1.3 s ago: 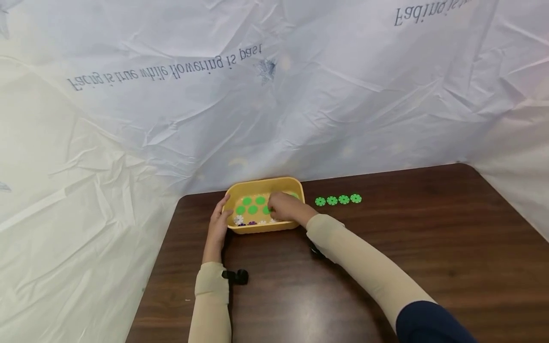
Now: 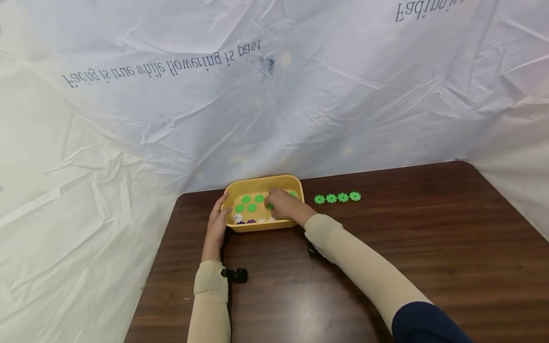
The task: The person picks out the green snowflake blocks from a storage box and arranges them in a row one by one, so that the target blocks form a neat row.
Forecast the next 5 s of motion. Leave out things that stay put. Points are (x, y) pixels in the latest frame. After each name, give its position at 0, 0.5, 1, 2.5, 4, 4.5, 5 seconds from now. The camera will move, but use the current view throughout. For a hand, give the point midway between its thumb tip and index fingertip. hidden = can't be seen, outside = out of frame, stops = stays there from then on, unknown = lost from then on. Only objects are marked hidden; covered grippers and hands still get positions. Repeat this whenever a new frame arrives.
light green snowflake block: (270, 206) (271, 205) (272, 203) (301, 195) (356, 193) (367, 191) (367, 193)
right hand: (268, 212) (267, 210) (268, 206) (297, 200) (355, 196) (366, 194) (367, 196)

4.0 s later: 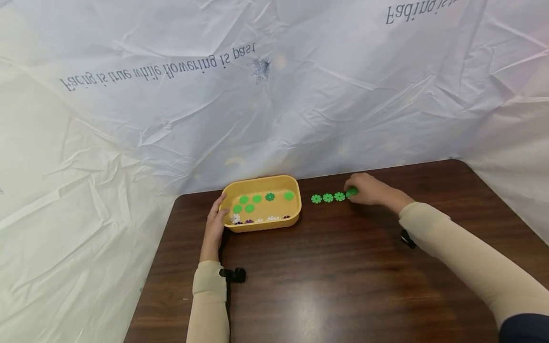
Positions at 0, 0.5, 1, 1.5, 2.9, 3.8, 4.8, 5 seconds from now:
light green snowflake block: (352, 192) (363, 190) (363, 192) stops
light green snowflake block: (289, 195) (289, 195) (289, 195) (289, 195) hidden hidden (278, 204) (277, 204)
right hand: (351, 195) (362, 193) (362, 195) (359, 192) (286, 202) (281, 209) (278, 213) (278, 212)

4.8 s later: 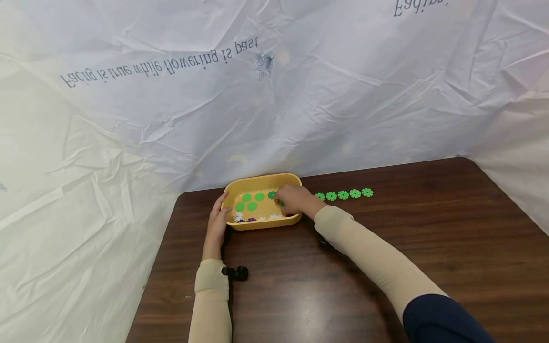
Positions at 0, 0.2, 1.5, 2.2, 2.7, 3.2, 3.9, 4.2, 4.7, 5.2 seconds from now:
light green snowflake block: (280, 202) (280, 202) (287, 193) (339, 188) (369, 190) (379, 190) stops
right hand: (281, 211) (280, 210) (283, 197) (335, 191) (367, 192) (377, 192) (374, 188) (347, 180) (286, 191) (278, 204)

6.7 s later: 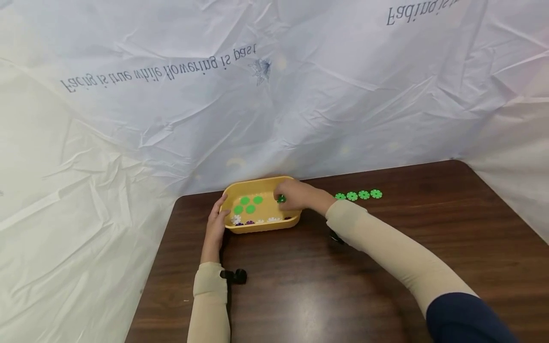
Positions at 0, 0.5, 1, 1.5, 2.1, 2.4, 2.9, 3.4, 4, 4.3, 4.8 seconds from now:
dark green snowflake block: (281, 199) (296, 194) (315, 192) (322, 201) (324, 205) stops
right hand: (285, 204) (296, 202) (312, 200) (321, 207) (324, 212) (322, 207) (292, 191) (260, 210) (253, 215) (256, 217) (257, 211)

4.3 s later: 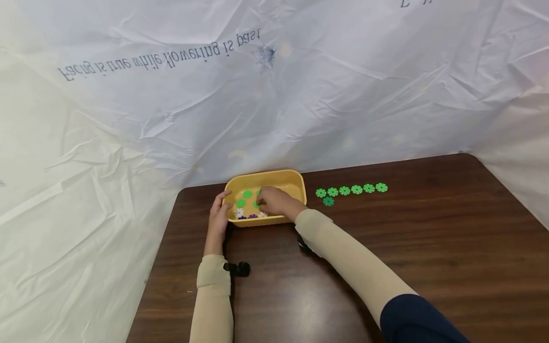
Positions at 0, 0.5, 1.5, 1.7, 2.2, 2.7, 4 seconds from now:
light green snowflake block: (256, 205) (262, 202) (261, 203) (263, 204) (264, 203) (270, 199) (320, 195)
right hand: (259, 211) (260, 205) (267, 207) (268, 206) (266, 209) (265, 202) (317, 199)

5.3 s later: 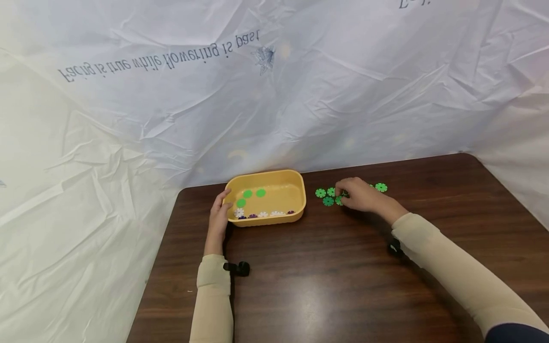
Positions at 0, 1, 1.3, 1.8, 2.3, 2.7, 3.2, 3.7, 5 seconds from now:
light green snowflake block: (261, 192) (261, 192) (264, 199) (269, 199) (298, 192) (337, 193) (354, 199) stops
right hand: (341, 199) (263, 199) (271, 206) (272, 203) (296, 197) (334, 196) (359, 202) (362, 203) (274, 198)

